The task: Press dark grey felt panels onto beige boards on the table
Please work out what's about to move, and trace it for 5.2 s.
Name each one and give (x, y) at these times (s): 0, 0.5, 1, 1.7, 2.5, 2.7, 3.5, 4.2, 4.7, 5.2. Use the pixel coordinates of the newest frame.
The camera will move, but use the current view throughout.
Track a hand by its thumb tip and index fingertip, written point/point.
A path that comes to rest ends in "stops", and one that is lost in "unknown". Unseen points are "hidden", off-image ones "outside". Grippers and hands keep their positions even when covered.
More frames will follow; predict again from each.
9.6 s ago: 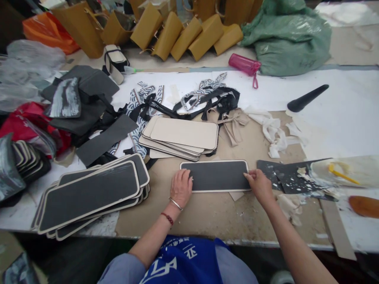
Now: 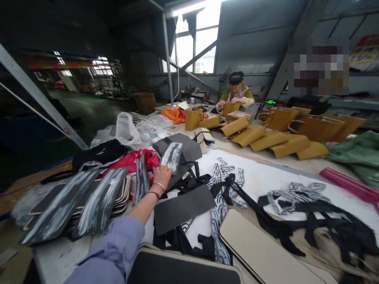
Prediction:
dark grey felt panel: (172, 157) (186, 184) hidden hidden hidden hidden outside outside outside outside
left hand: (169, 172)/(171, 173) (193, 175)/(187, 178) unknown

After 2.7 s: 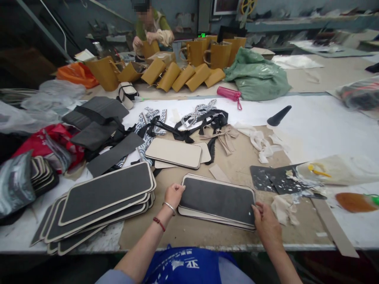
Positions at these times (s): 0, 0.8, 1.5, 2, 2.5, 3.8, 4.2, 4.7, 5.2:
left hand: (184, 186)/(182, 192) (184, 186)/(182, 191) (183, 186)/(182, 191) (183, 185)/(182, 191) (184, 186)/(181, 191) (204, 199)/(204, 185) stops
right hand: (254, 207)/(255, 205) (254, 206)/(255, 203) (253, 205)/(254, 203) (252, 205)/(254, 204) (253, 205)/(253, 204) (252, 205)/(252, 204) (237, 201)/(241, 193) (203, 198)/(211, 184) (231, 199)/(242, 186)

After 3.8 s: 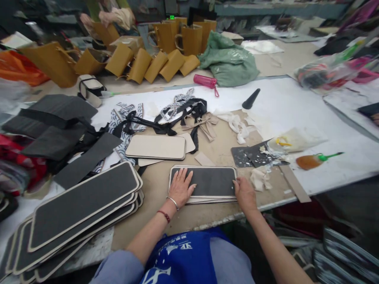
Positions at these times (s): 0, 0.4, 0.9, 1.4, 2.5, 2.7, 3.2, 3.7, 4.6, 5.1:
dark grey felt panel: (204, 181) (204, 182) (212, 182) (205, 181) stops
right hand: (236, 182)/(236, 181) (223, 181)/(226, 174) (192, 185)/(198, 170) (218, 181)/(226, 167) (240, 190)/(237, 187) (237, 186)/(238, 186) (237, 184)/(239, 186) unknown

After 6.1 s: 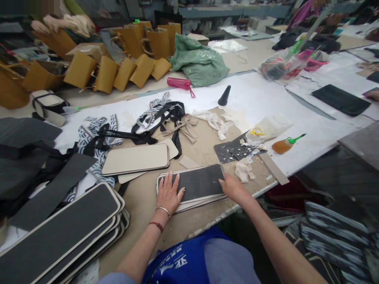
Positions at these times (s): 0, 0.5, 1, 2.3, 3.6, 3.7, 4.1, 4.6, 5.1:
left hand: (182, 188)/(178, 176) (182, 189)/(178, 176) (182, 189)/(178, 176) (186, 192)/(182, 177) (174, 186)/(168, 174) (160, 187)/(157, 178) (155, 191)/(160, 183) (159, 180)/(162, 183) (159, 179)/(161, 184)
right hand: (221, 180)/(223, 181) (219, 182)/(222, 188) (222, 180)/(225, 184) (223, 180)/(225, 184) (203, 177)/(206, 163) (206, 177)/(210, 163) (212, 186)/(215, 173) stops

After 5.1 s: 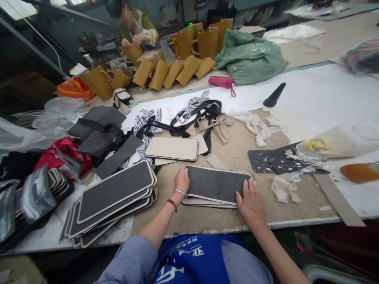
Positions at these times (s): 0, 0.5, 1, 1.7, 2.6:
dark grey felt panel: (218, 185) (218, 184) (220, 188) (209, 191) (209, 192)
single beige board: (218, 186) (218, 185) (220, 189) (209, 192) (209, 193)
left hand: (186, 170)/(187, 175) (188, 169)/(188, 174) (196, 179)/(194, 178) (183, 190)/(183, 187) (184, 190)/(183, 189)
right hand: (238, 193)/(246, 180) (239, 193)/(246, 180) (249, 201)/(245, 204) (233, 202)/(236, 201) (240, 184)/(242, 190)

